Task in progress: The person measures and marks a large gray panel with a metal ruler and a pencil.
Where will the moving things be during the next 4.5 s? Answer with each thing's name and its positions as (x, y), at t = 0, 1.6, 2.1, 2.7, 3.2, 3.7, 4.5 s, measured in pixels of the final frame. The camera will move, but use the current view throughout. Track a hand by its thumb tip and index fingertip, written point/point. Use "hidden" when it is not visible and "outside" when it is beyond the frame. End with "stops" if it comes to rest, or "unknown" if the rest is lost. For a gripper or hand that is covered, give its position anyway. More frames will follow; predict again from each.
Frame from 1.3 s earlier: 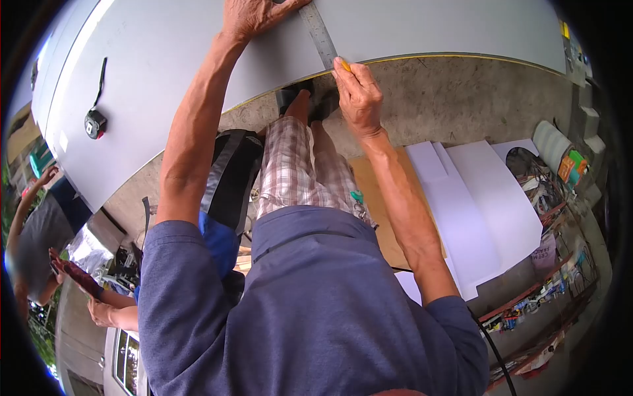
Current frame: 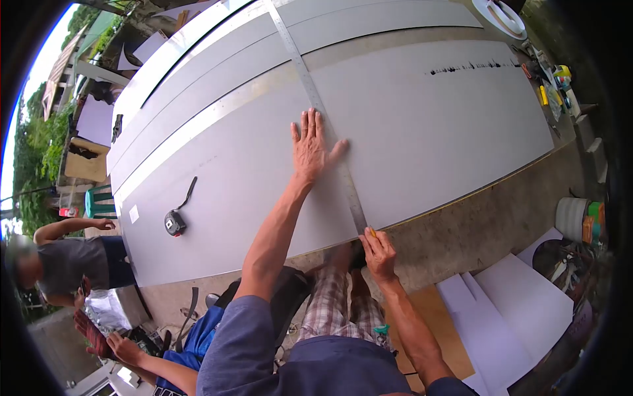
long metal ruler: (313, 94) hidden hidden (357, 203) (353, 176) (355, 171) hidden
yellow pencil: (373, 234) hidden hidden (409, 234) (364, 203) (359, 193) (359, 193)

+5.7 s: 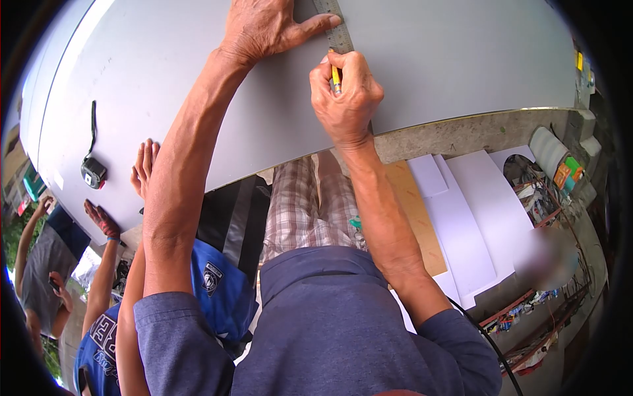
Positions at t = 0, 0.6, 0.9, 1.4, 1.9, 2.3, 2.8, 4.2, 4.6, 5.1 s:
long metal ruler: hidden (334, 21) (335, 24) (336, 28) (337, 32) outside outside (78, 159) (46, 210) (49, 205)
yellow pencil: (335, 73) (347, 75) (345, 75) (339, 72) (395, 101) (398, 132) hidden (209, 261) (170, 265) (167, 234)
right hand: (325, 58)/(335, 65) (332, 64)/(342, 65) (329, 64)/(339, 64) (327, 64)/(337, 64) (376, 88)/(378, 87) (370, 126)/(392, 109) (366, 115)/(385, 93) (193, 266)/(195, 248) (162, 270)/(159, 253) (167, 239)/(156, 227)

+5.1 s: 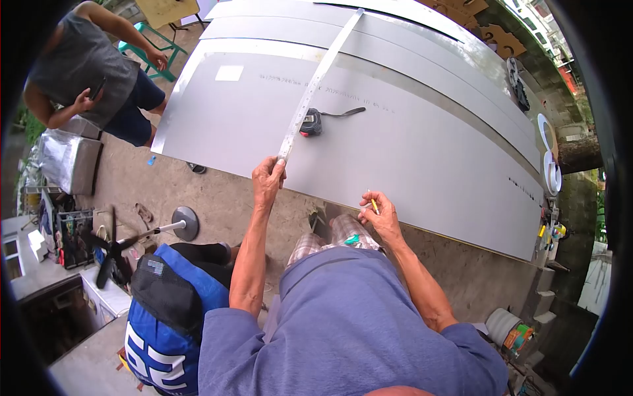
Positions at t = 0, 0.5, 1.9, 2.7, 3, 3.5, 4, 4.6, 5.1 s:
long metal ruler: (315, 83) (257, 60) (215, 84) (205, 87) (207, 87) (208, 84) (207, 83) (213, 70) (208, 84)
yellow pencil: (375, 206) (380, 177) (224, 97) (224, 76) (229, 70) (228, 71) hidden hidden hidden
left hand: (283, 161)/(286, 162) (241, 135)/(243, 134) (196, 158)/(185, 164) (183, 154)/(177, 159) (182, 155)/(179, 160) (187, 156)/(182, 160) (185, 157)/(184, 162) stops
right hand: (364, 209)/(364, 197) (369, 180)/(369, 169) (219, 105)/(218, 95) (215, 83)/(221, 72) (218, 79)/(229, 67) (220, 78)/(228, 67) (224, 68)/(232, 58) (231, 56)/(242, 54) (229, 57)/(242, 51)

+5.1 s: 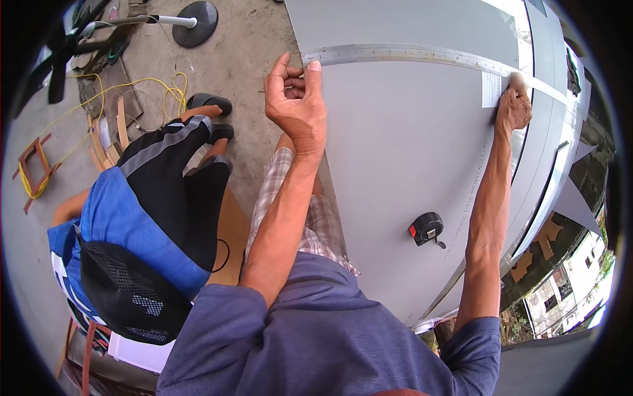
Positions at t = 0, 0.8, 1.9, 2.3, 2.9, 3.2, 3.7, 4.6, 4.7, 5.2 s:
long metal ruler: (485, 64) (477, 63) (479, 61) (487, 61) (500, 69) (491, 69) stops
yellow pencil: hidden hidden hidden hidden (525, 103) (456, 81) (431, 76) (429, 77) (428, 77) (438, 80)
left hand: (318, 64)/(290, 55) (318, 67)/(304, 64) (320, 66)/(306, 67) (314, 64)/(300, 57) (366, 75)/(370, 54) (371, 78)/(368, 55) (370, 78)/(368, 54) (371, 81)/(366, 58) stops
right hand: (514, 72)/(517, 83) (515, 72)/(520, 81) (516, 70)/(520, 79) (516, 70)/(518, 81) (538, 100)/(517, 83) (442, 67)/(443, 72) (418, 66)/(428, 75) (417, 64)/(428, 74) (419, 64)/(428, 74) (423, 70)/(432, 77)

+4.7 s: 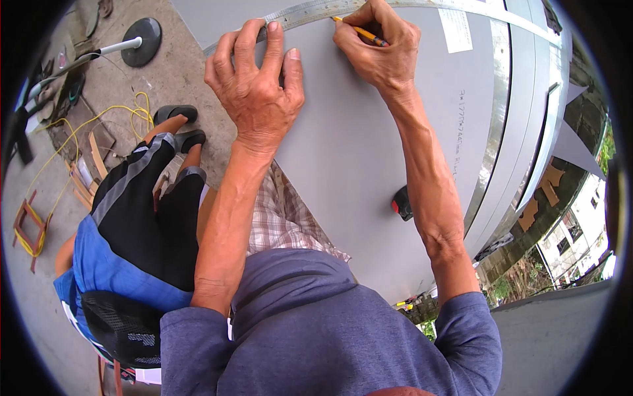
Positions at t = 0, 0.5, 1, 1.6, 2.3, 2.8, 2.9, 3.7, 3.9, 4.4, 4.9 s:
long metal ruler: (440, 3) (443, 7) (442, 7) (449, 8) (463, 9) (506, 26) (517, 33) (495, 33) (484, 114) (432, 220) (398, 264)
yellow pencil: (361, 32) (376, 32) (367, 32) (362, 163) (350, 251) (387, 219) (397, 216) (401, 246) (390, 260) (374, 284) hidden
black tape measure with strap: (404, 202) (404, 202) (404, 202) (404, 202) (404, 202) (404, 202) (415, 200) (491, 155) stops
left hand: (293, 56)/(279, 32) (295, 60)/(281, 36) (296, 60)/(281, 36) (294, 57)/(282, 33) (293, 53)/(279, 28) (282, 33)/(273, 23) (276, 37)/(271, 26) (306, 62)/(292, 39) (355, 172)/(349, 156) (363, 281)/(358, 277) (401, 256)/(394, 251)
right hand: (345, 19)/(360, 27) (354, 25)/(367, 30) (347, 24)/(363, 31) (365, 25)/(374, 24) (348, 245)/(343, 247) (391, 220)/(383, 215) (395, 216)/(387, 216) (402, 246)/(400, 238) (391, 260)/(389, 255) (369, 286)/(373, 277) (372, 294)/(375, 289)

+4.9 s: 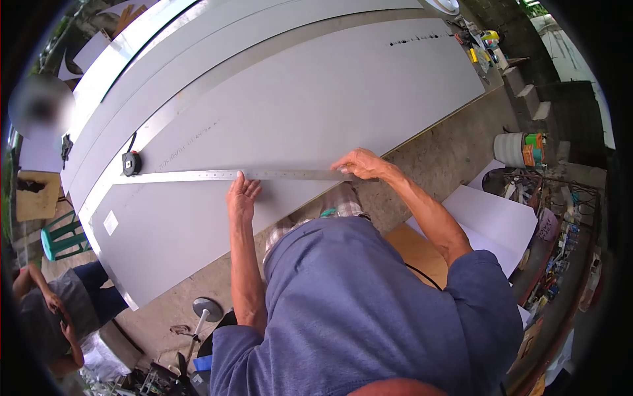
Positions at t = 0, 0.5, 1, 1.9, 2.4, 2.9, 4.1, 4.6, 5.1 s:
long metal ruler: (247, 174) (317, 137) (330, 128) (331, 127) (357, 125) (347, 131) (431, 113) (432, 101) (432, 100)
yellow pencil: hidden hidden hidden hidden hidden hidden hidden (479, 64) (472, 52)
left hand: (240, 173)/(246, 176) (334, 134)/(335, 141) (327, 132)/(328, 141) (337, 136)/(334, 143) (339, 137)/(337, 147) (330, 148)/(327, 152) (432, 124)/(411, 132) (434, 105)/(414, 116) (433, 104)/(412, 112)
right hand: (342, 170)/(332, 167) (407, 112)/(405, 112) (407, 103)/(403, 100) (411, 104)/(407, 102) (416, 109)/(413, 107) (417, 110)/(416, 109) (469, 87)/(469, 87) (476, 64)/(474, 63) (470, 52)/(469, 48)

